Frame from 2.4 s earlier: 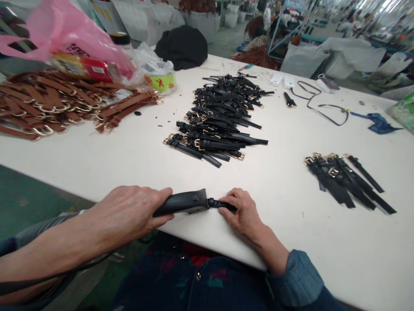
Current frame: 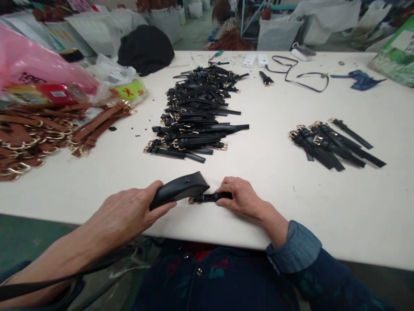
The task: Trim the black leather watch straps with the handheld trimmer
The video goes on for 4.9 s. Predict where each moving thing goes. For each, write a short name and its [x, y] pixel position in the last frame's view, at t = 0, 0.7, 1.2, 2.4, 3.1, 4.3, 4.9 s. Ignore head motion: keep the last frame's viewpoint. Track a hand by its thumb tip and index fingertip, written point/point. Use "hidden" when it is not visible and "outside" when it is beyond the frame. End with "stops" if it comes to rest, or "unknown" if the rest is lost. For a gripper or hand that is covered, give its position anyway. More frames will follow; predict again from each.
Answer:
black handheld electric trimmer: [180, 188] [191, 190] [188, 206] [171, 197] [171, 193] [176, 213] [170, 225]
black leather strap with gold buckle: [217, 197] [223, 195] [225, 195] [219, 196] [214, 197] [220, 207] [218, 210]
left hand: [171, 202]/[159, 196] [179, 204]/[169, 199] [175, 219]/[165, 215] [164, 212]/[152, 209] [165, 208]/[152, 205] [168, 231]/[158, 229] [161, 243]/[155, 238]
right hand: [218, 202]/[215, 197] [220, 201]/[217, 196] [219, 202]/[216, 196] [215, 200]/[214, 195] [216, 201]/[215, 197] [218, 213]/[215, 208] [209, 218]/[207, 213]

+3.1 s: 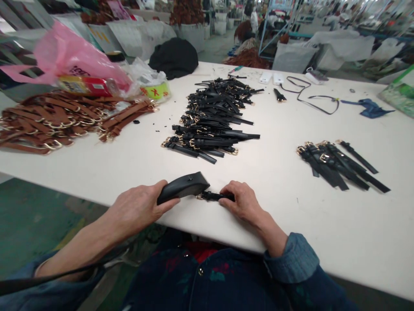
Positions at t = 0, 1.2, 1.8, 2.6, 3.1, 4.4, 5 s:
black handheld electric trimmer: [183, 187] [186, 206] [178, 216] [159, 210] [155, 211] [186, 197] [190, 194]
black leather strap with gold buckle: [221, 197] [226, 207] [223, 209] [321, 152] hidden hidden hidden
left hand: [177, 199]/[165, 195] [177, 220]/[167, 217] [169, 230]/[162, 226] [148, 223]/[147, 221] [145, 222]/[145, 221] [179, 208]/[169, 207] [182, 206]/[171, 201]
right hand: [222, 201]/[222, 197] [223, 213]/[221, 207] [214, 215]/[213, 211] [308, 153]/[319, 145] [184, 164]/[187, 156] [221, 196]/[216, 192] [227, 197]/[223, 193]

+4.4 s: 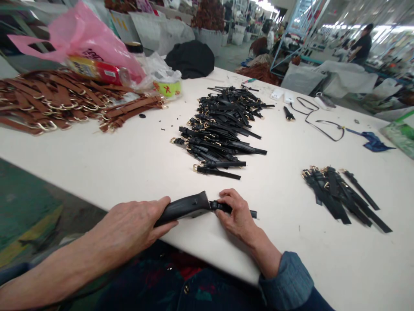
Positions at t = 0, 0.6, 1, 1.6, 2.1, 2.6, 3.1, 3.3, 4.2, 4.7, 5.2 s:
black handheld electric trimmer: [183, 207] [188, 204] [186, 204] [185, 204] [192, 199] [192, 197] [180, 201] [188, 202] [192, 192] [175, 215] [191, 214]
black leather strap with gold buckle: [229, 208] [231, 208] [232, 208] [230, 208] [232, 208] [231, 208] [230, 207] [231, 207] [229, 207] [228, 218] [231, 218]
left hand: [174, 220]/[163, 216] [178, 217]/[166, 208] [176, 217]/[165, 208] [173, 214]/[164, 211] [183, 210]/[171, 201] [182, 208]/[171, 200] [173, 214]/[160, 206] [179, 216]/[166, 206] [186, 204]/[172, 198] [168, 229]/[158, 222] [183, 228]/[172, 215]
right hand: [220, 210]/[216, 206] [227, 212]/[223, 208] [220, 207]/[216, 207] [221, 203]/[219, 205] [223, 202]/[221, 204] [225, 211]/[222, 204] [225, 211]/[224, 204] [225, 209]/[224, 205] [224, 211]/[225, 207] [222, 221]/[219, 225] [225, 223]/[222, 217]

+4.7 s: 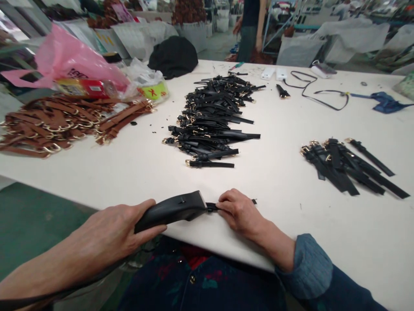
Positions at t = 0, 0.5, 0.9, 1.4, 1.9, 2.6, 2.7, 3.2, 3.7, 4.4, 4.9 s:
black handheld electric trimmer: [171, 210] [188, 207] [195, 196] [192, 205] [184, 198] [177, 213] [175, 215] [180, 214] [182, 212] [159, 216] [150, 213]
black leather strap with gold buckle: [225, 206] [228, 207] [224, 207] [228, 207] [224, 207] [228, 207] [227, 207] [227, 208] [224, 209] [316, 152] hidden
left hand: [164, 223]/[156, 219] [178, 221]/[170, 211] [187, 208]/[175, 201] [184, 219]/[173, 211] [178, 212]/[166, 205] [171, 225]/[161, 221] [167, 229]/[158, 226] [170, 230]/[161, 226] [174, 227]/[168, 222] [147, 230]/[144, 226] [137, 228]/[136, 222]
right hand: [219, 210]/[217, 214] [223, 211]/[219, 206] [224, 211]/[222, 205] [223, 213]/[223, 207] [223, 216]/[224, 207] [229, 214]/[223, 209] [227, 214]/[221, 209] [222, 213]/[218, 208] [218, 215]/[216, 212] [304, 154]/[308, 148] [196, 170]/[200, 161]

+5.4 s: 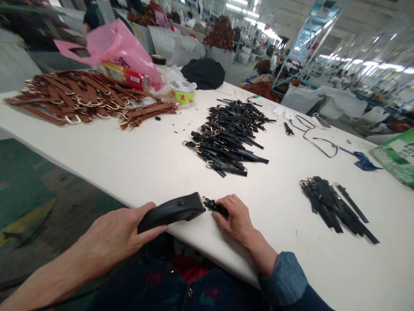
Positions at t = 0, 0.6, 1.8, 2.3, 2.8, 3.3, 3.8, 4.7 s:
black handheld electric trimmer: [173, 211] [184, 204] [184, 206] [187, 195] [192, 196] [178, 214] [196, 211] [205, 222]
black leather strap with gold buckle: [222, 210] [225, 210] [224, 210] [225, 208] [227, 208] [227, 219] [231, 220] [234, 218]
left hand: [163, 223]/[154, 219] [174, 215]/[163, 207] [172, 216]/[163, 212] [180, 205]/[168, 197] [183, 207]/[171, 200] [172, 227]/[161, 219] [188, 221]/[175, 216] [192, 230]/[183, 229]
right hand: [215, 212]/[215, 206] [217, 211]/[214, 207] [217, 210]/[213, 207] [220, 210]/[217, 203] [222, 211]/[220, 208] [223, 222]/[221, 223] [225, 223]/[226, 222] [229, 221]/[225, 217]

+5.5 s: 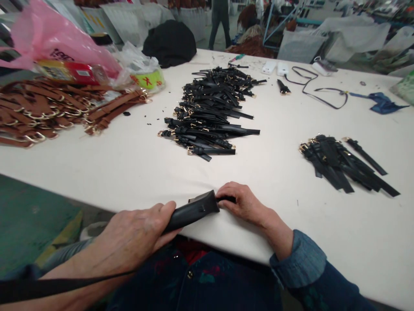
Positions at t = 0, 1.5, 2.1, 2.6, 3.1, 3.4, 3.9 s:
black handheld electric trimmer: [192, 211] [159, 214] [168, 220] [160, 224] [165, 230] stops
black leather strap with gold buckle: [224, 199] [218, 208] [223, 210] [221, 211] stops
left hand: [176, 224]/[168, 223] [149, 233]/[142, 223] [155, 236]/[149, 228] [149, 241]/[143, 230] [151, 244]/[144, 241] stops
right hand: [218, 203]/[215, 201] [217, 210]/[215, 209] [210, 217]/[210, 218] [213, 210]/[213, 214] [206, 224]/[209, 218] [205, 216]/[211, 220] [204, 223]/[201, 216]

